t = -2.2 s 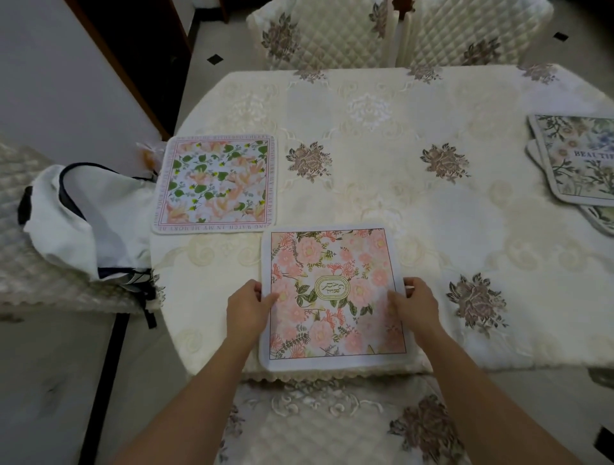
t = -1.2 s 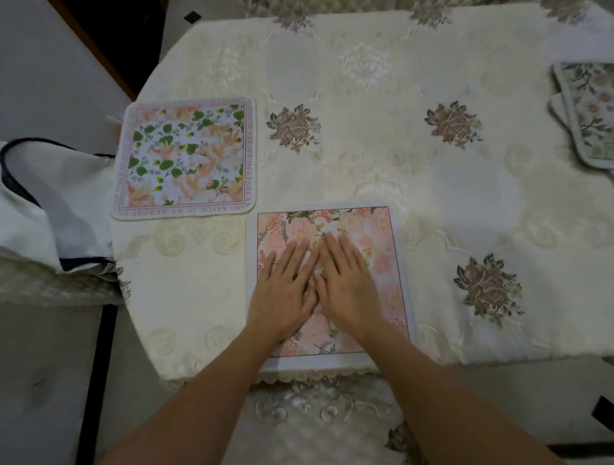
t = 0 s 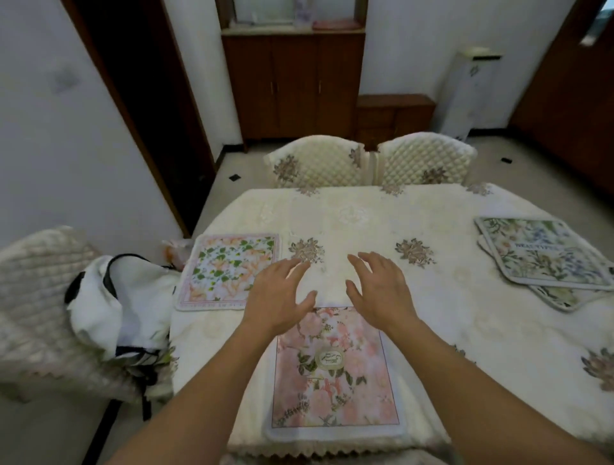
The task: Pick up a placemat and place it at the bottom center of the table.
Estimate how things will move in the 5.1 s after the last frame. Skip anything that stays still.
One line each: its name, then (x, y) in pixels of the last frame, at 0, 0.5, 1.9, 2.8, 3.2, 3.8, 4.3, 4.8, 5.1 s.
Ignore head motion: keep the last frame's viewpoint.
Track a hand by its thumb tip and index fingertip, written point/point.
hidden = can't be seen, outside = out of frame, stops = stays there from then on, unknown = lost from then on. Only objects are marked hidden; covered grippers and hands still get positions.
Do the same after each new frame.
left hand: (314, 292)/(305, 264) (330, 290)/(316, 262) outside outside outside outside outside (606, 194)/(575, 194) (566, 214)/(541, 217)
right hand: (350, 285)/(354, 261) (360, 286)/(364, 261) outside outside outside outside outside (606, 182)/(593, 172) (561, 189)/(546, 181)

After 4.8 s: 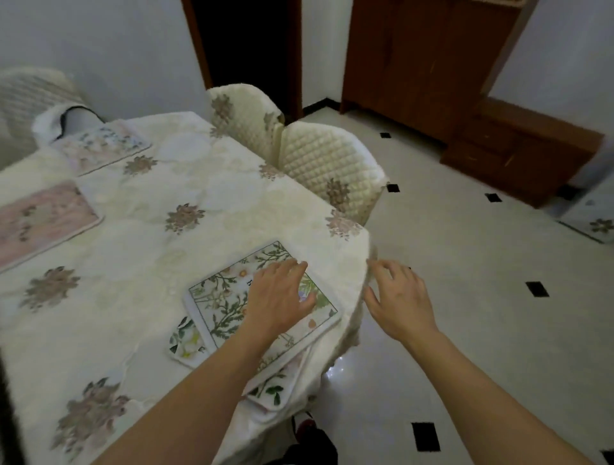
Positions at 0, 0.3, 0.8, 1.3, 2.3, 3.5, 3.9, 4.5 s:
blue and orange wildflower BEAUTIFUL placemat: (259, 309) (259, 309) (262, 303) (264, 304) (221, 228) outside outside outside
left hand: (314, 290)/(303, 266) (263, 275)/(247, 259) (219, 329)/(199, 330) (218, 332)/(207, 334) (152, 243)/(155, 253) outside unknown
right hand: (368, 291)/(372, 267) (321, 258)/(320, 238) (302, 268)/(300, 255) (304, 275)/(308, 272) (263, 186)/(261, 189) outside outside outside

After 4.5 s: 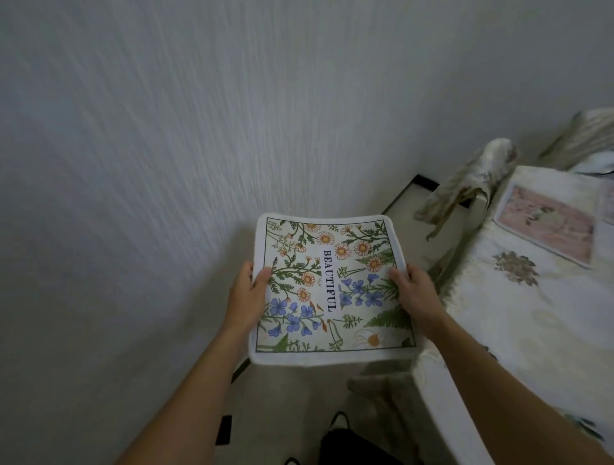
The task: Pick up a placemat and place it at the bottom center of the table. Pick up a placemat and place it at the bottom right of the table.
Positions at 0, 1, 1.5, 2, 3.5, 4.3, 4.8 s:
blue and orange wildflower BEAUTIFUL placemat: (330, 284) (440, 196) (546, 242) (550, 278) (535, 293) (536, 300) (536, 300)
left hand: (267, 268)/(269, 275) (409, 170)/(408, 173) (532, 208)/(532, 209) (563, 253)/(564, 254) (540, 287)/(571, 293) (535, 289)/(567, 296) outside
right hand: (389, 269)/(386, 272) (484, 215)/(479, 218) (580, 293)/(573, 295) (550, 329)/(542, 336) (525, 308)/(547, 325) (522, 310)/(551, 341) (608, 302)/outside

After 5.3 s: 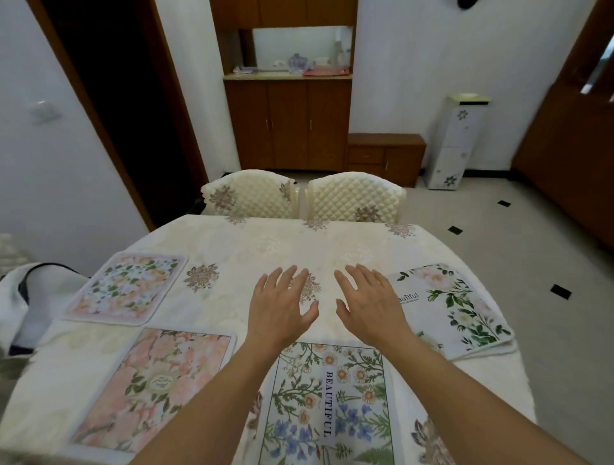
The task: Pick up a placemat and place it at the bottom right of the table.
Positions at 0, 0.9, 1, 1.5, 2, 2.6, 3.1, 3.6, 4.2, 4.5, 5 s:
left hand: (315, 302)/(302, 272) (533, 417)/(529, 374) (567, 431)/(560, 386) outside outside outside/(605, 273) (542, 233)/(521, 224) (441, 247)/(418, 246) (464, 322)/(457, 346) (466, 337)/(464, 350) (460, 332)/(457, 339)
right hand: (342, 307)/(344, 278) outside outside outside outside outside (570, 240)/(569, 227) (455, 236)/(443, 226) (424, 260)/(408, 256) (419, 270)/(407, 269) (420, 269)/(419, 269)

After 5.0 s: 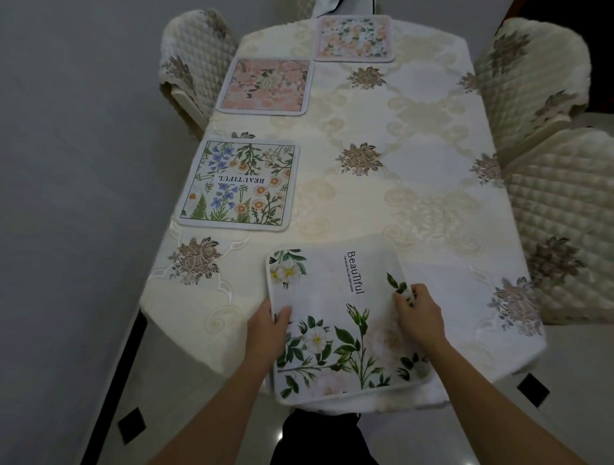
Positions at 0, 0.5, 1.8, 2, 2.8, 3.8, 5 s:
white rose Beautiful placemat: (343, 316) (357, 294) outside outside outside outside (561, 148)
left hand: (287, 309)/(283, 306) (291, 271)/(294, 268) outside outside outside outside (556, 178)/(546, 186)
right hand: (398, 295)/(403, 297) (425, 271)/(424, 274) outside outside outside outside (542, 96)/(537, 105)

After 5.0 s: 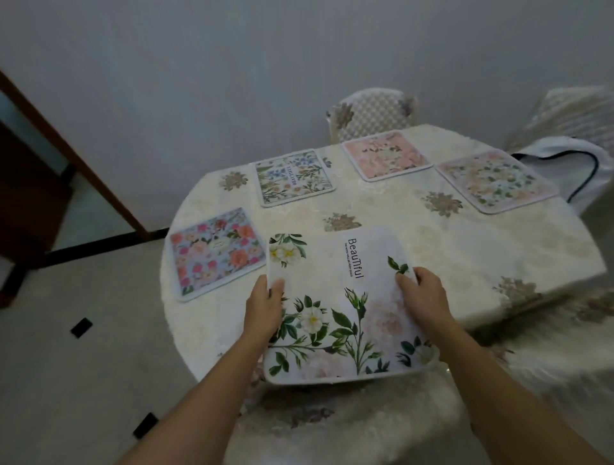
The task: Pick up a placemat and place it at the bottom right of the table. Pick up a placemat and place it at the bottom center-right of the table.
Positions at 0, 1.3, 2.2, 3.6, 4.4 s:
white rose Beautiful placemat: (342, 303) (326, 284) (329, 285) (318, 288) (318, 288)
left hand: (280, 279)/(282, 284) (280, 295)/(279, 302) (281, 300)/(275, 302) (301, 288)/(288, 269) (297, 243)/(281, 223)
right hand: (399, 275)/(397, 281) (371, 272)/(372, 276) (373, 274)/(375, 273) (360, 274)/(363, 255) (352, 233)/(353, 211)

